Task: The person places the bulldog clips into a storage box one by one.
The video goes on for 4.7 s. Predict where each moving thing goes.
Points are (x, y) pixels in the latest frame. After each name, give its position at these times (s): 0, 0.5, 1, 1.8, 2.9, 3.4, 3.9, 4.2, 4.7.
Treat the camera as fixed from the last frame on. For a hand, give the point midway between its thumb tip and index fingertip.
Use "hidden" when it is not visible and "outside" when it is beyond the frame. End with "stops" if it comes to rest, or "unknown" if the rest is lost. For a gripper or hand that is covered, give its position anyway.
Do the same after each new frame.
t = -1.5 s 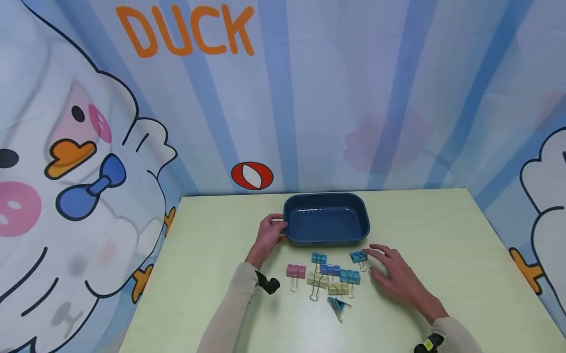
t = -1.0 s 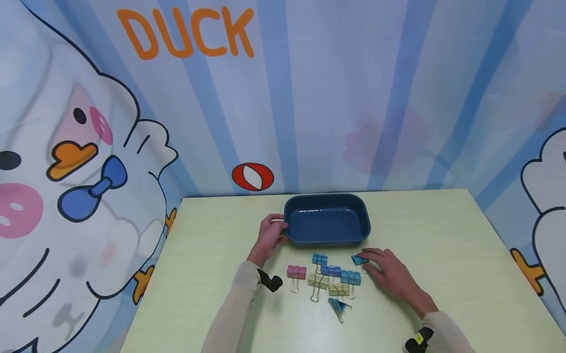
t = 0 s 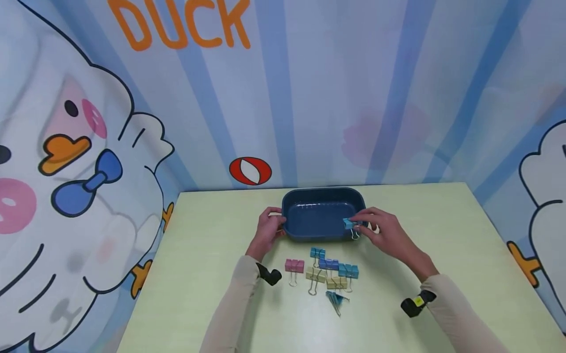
small teal binder clip: (350, 224) (330, 200) (338, 225) stops
large teal binder clip: (348, 271) (348, 271) (348, 271) (348, 271) (348, 271) (350, 269) (353, 251) (350, 235) (337, 203)
right hand: (347, 221) (329, 198) (328, 200) (335, 251) (344, 265) (346, 262) (350, 247) (347, 233) (335, 202)

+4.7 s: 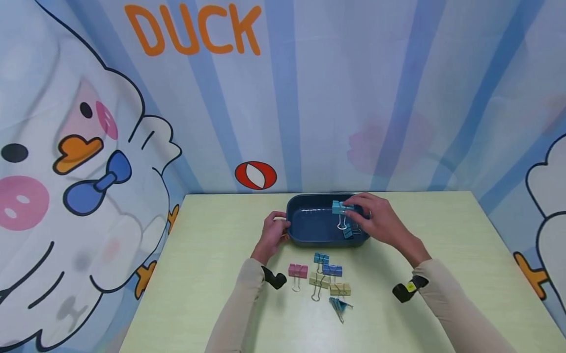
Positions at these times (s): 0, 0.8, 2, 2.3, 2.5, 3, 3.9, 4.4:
large teal binder clip: (342, 208) (328, 196) (336, 231) stops
yellow binder clip: (341, 289) (341, 289) (341, 289) (341, 289) (341, 289) (338, 290) (340, 287) (341, 278)
right hand: (340, 207) (325, 193) (333, 247) (336, 267) (338, 278) (337, 282) (339, 281) (341, 273)

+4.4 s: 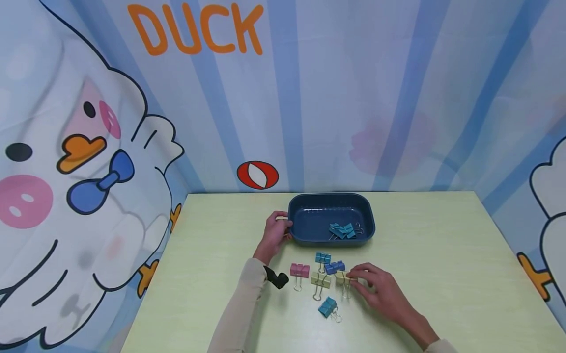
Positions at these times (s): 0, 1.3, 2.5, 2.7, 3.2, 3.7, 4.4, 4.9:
yellow binder clip: (343, 277) (325, 207) (317, 230) stops
right hand: (343, 273) (324, 208) (318, 198) (321, 208) (322, 247) (332, 260) (334, 262) (336, 265)

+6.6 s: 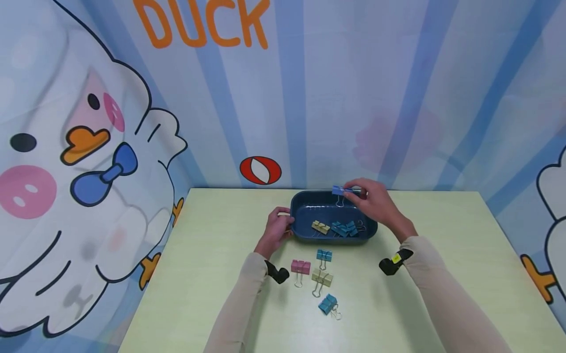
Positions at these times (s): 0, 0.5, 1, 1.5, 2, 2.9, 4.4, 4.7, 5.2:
blue binder clip: (341, 191) (335, 189) (346, 202) (356, 214) stops
large teal binder clip: (328, 304) (328, 304) (328, 304) (328, 304) (328, 304) (332, 310) (332, 204) (327, 196) (326, 195)
right hand: (338, 191) (333, 189) (336, 203) (329, 248) (327, 293) (328, 300) (331, 203) (326, 195) (325, 194)

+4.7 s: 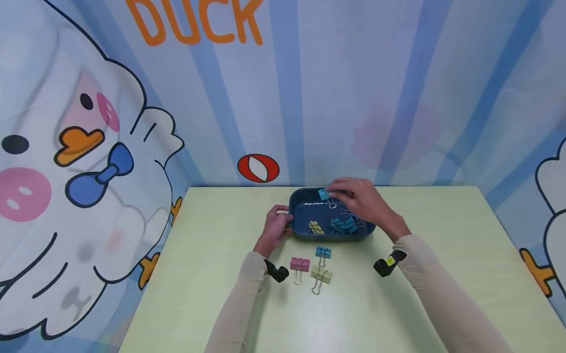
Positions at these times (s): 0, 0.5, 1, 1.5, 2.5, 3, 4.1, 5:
large teal binder clip: (325, 193) (324, 192) (323, 219) stops
yellow binder clip: (321, 275) (321, 275) (321, 275) (321, 275) (322, 276) (321, 277) (330, 201) (336, 183)
right hand: (325, 192) (323, 192) (321, 204) (325, 248) (321, 271) (321, 269) (330, 202) (336, 184)

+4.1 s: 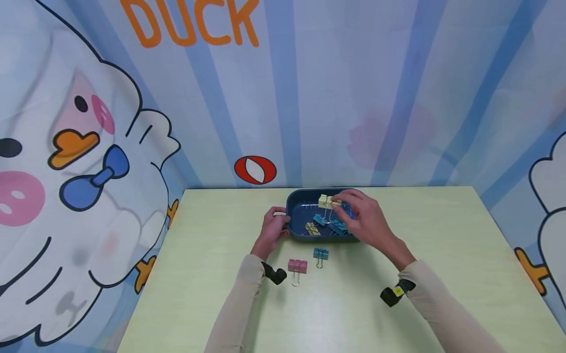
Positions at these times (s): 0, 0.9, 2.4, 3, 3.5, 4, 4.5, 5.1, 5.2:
yellow binder clip: (327, 202) (333, 185) (333, 210) (333, 210) (333, 210) (333, 210) (333, 210) hidden hidden
small teal binder clip: (321, 253) (321, 253) (321, 253) (320, 254) (320, 253) (315, 256) (308, 246) (305, 207) (304, 202)
right hand: (327, 203) (333, 185) (313, 249) (317, 249) (317, 248) (313, 251) (308, 243) (305, 208) (305, 203)

